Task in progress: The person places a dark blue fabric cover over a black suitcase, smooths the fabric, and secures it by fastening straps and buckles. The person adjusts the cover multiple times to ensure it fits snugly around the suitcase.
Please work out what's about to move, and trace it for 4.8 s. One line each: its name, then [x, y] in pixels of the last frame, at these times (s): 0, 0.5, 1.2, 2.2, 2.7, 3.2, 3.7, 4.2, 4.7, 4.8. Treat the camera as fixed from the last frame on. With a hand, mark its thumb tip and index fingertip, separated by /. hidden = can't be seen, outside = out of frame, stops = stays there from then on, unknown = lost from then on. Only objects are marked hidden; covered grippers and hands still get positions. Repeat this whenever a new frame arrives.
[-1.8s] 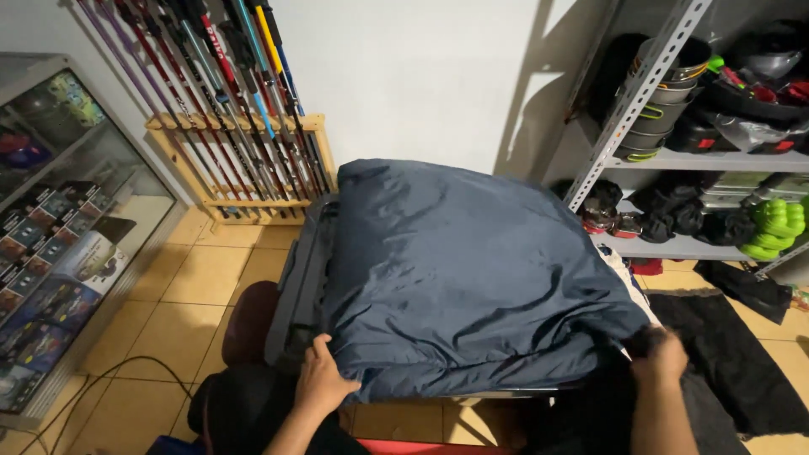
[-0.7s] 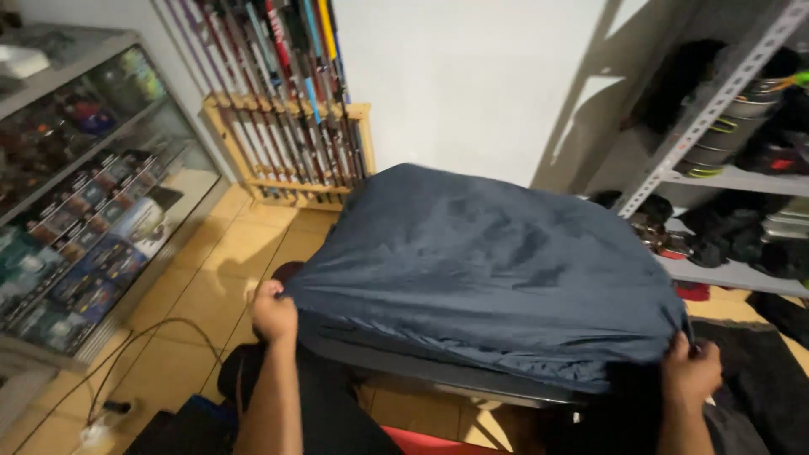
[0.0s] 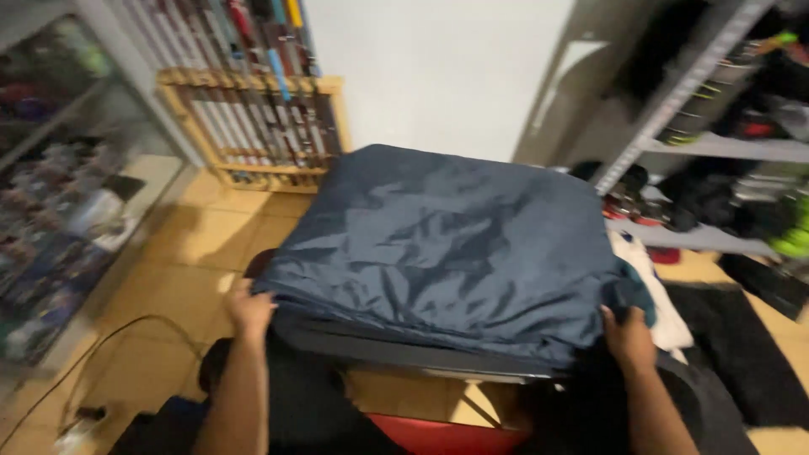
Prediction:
dark blue padded fabric cover: [449, 253] [409, 257] [427, 263] [426, 265] [431, 257] [436, 257] [434, 253] [442, 254] [439, 265] [442, 266]
left hand: [269, 292]/[260, 281] [191, 303]/[181, 294] [260, 291]/[271, 273] [540, 333]/[557, 300] [565, 371]/[596, 339] [582, 359]/[602, 328] [579, 382]/[599, 348] [452, 352]/[457, 333] [366, 353]/[373, 348] [381, 360]/[382, 352]
right hand: [603, 308]/[624, 320] [545, 306]/[557, 305] [585, 307]/[589, 328] [595, 343]/[602, 306] [608, 320]/[612, 313] [607, 335]/[608, 312] [586, 318]/[598, 333] [619, 322]/[629, 330] [614, 326]/[616, 319] [542, 324]/[548, 297]

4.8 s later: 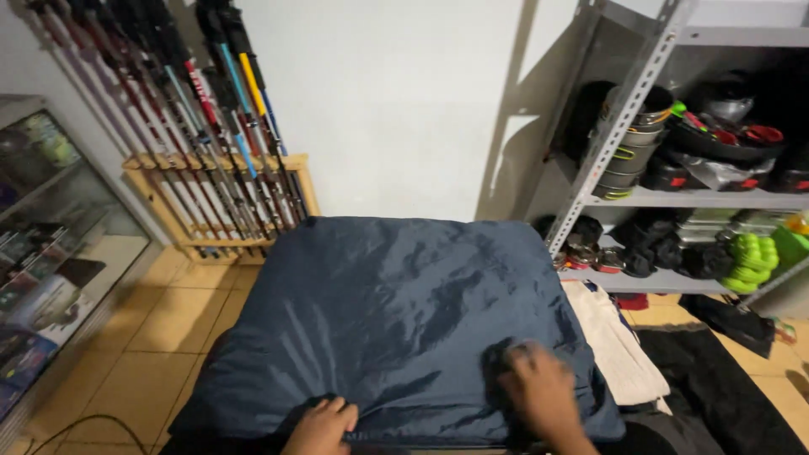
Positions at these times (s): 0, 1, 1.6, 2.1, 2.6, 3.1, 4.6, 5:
dark blue padded fabric cover: [404, 331] [409, 324] [403, 330] [413, 317] [429, 231] [452, 314] [418, 315] [430, 323]
left hand: [345, 442]/[345, 433] [211, 392]/[183, 402] [183, 394]/[185, 378] [188, 387]/[198, 370] [197, 204]/[215, 183] [264, 385]/[273, 370] [235, 409]/[228, 400] [311, 437]/[298, 436]
right hand: [510, 384]/[513, 355] [553, 373]/[592, 356] [558, 385]/[572, 372] [597, 371]/[589, 356] [630, 228]/[652, 233] [671, 307]/[683, 308] [584, 352]/[589, 341] [328, 440]/[309, 377]

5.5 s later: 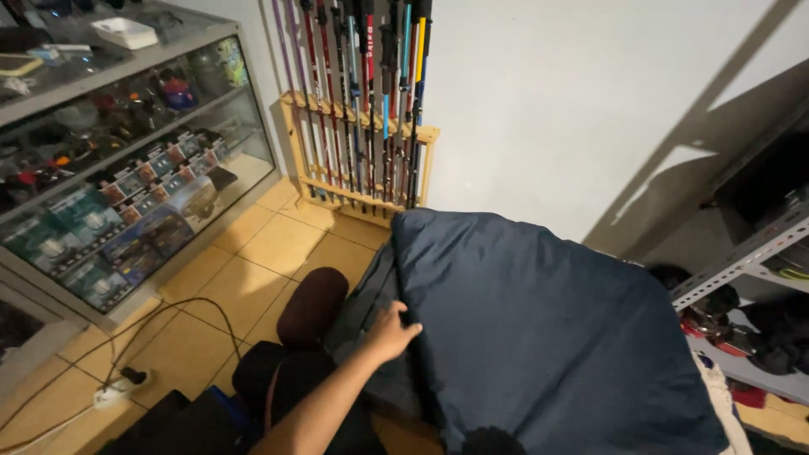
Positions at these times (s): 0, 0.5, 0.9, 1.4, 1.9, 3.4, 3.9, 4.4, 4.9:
dark blue padded fabric cover: [550, 339] [554, 339] [527, 324] [509, 307] [520, 310] [506, 302] [511, 313] [523, 324] [525, 341]
left hand: [419, 329]/[403, 311] [435, 334]/[417, 308] [417, 296]/[384, 286] [416, 303]/[414, 290] [438, 311]/[425, 294] [411, 280]/[404, 288] [388, 279]/[373, 275] [428, 300]/[419, 275] [427, 301]/[418, 276]

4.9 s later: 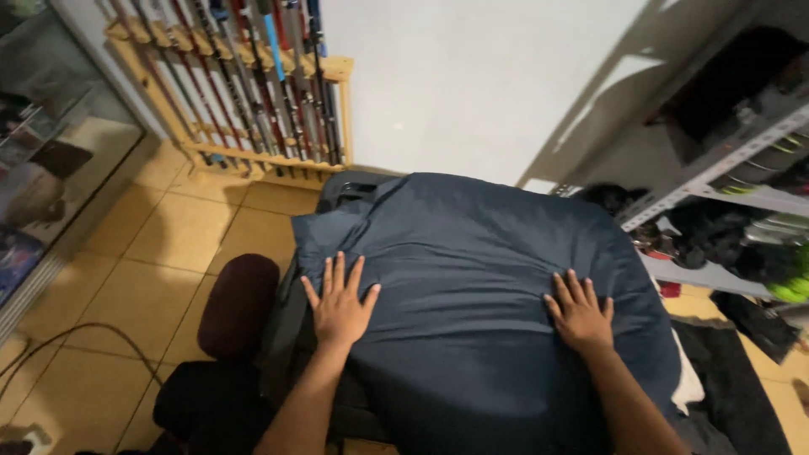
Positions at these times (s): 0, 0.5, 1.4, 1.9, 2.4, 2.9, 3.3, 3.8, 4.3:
dark blue padded fabric cover: [493, 310] [487, 318] [489, 316] [466, 312] [451, 303] [482, 316] [496, 324] [486, 297] [552, 192]
left hand: [377, 287]/[361, 259] [385, 339]/[320, 311] [301, 292]/[286, 258] [299, 341]/[279, 312] [406, 448]/[389, 387] [351, 454]/[358, 445] [293, 439]/[291, 416] [309, 356]/[270, 362] [382, 42]/outside
right hand: [547, 299]/[555, 275] [617, 345]/[631, 325] [610, 357]/[625, 334] [674, 339]/[653, 362] [688, 351]/[688, 355] [725, 394]/[724, 387] [693, 387]/[702, 385] [676, 339]/[674, 340] [739, 297]/[751, 311]

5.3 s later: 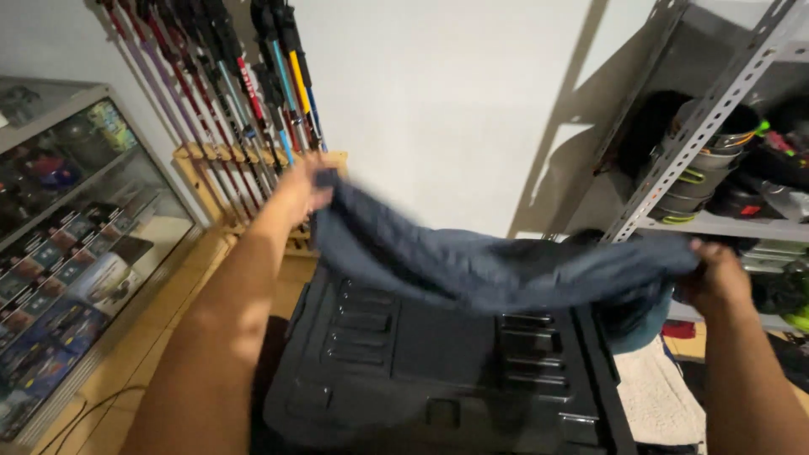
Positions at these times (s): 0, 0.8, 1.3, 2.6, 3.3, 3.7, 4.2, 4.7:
dark blue padded fabric cover: [487, 265] [460, 297] [412, 332] [450, 332] [443, 327] [458, 317] [455, 323] [454, 315]
left hand: [313, 157]/[322, 157] [254, 321]/[244, 306] [165, 393]/[172, 394] [607, 445]/[599, 428] [616, 403]/[623, 382] [596, 375]/[593, 369] [576, 347]/[563, 331] [603, 304]/[588, 290]
right hand: [691, 243]/[710, 255] [664, 348]/[665, 363] [594, 446]/[600, 454] [618, 372]/[634, 383] [643, 355]/[638, 367] [689, 338]/[671, 344] [586, 360]/[582, 358] [578, 349]/[584, 324]

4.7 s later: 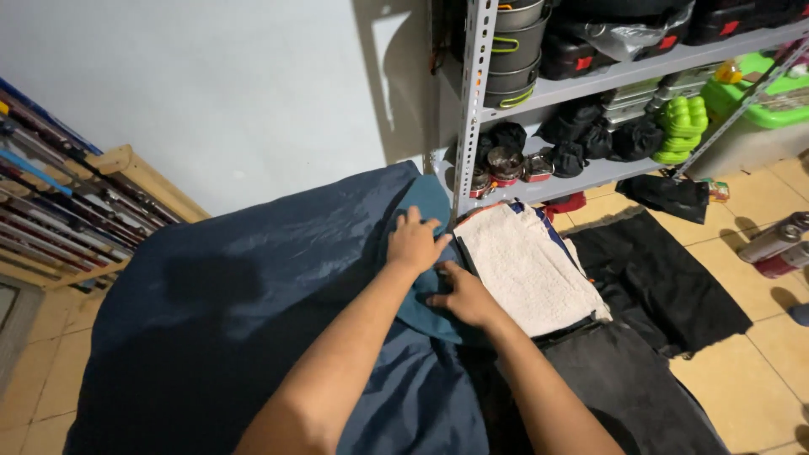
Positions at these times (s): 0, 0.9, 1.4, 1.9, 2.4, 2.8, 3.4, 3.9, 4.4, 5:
dark blue padded fabric cover: [278, 318] [286, 299] [292, 301] [294, 302] [296, 303] [294, 302] stops
left hand: [446, 238]/[432, 226] [440, 229]/[440, 194] [472, 214]/[468, 232] [477, 225]/[458, 229] [480, 211]/[469, 221] [481, 202]/[450, 171] [450, 279]/[444, 237] [412, 236]/[399, 222] [408, 246]/[396, 220] [430, 248]/[415, 222]
right hand: [426, 301]/[433, 267] [462, 246]/[466, 247] [470, 247]/[477, 235] [503, 232]/[503, 233] [492, 231]/[491, 223] [462, 267]/[496, 214] [520, 235]/[511, 240] [481, 237]/[485, 233] [432, 292]/[415, 263] [433, 277]/[427, 274]

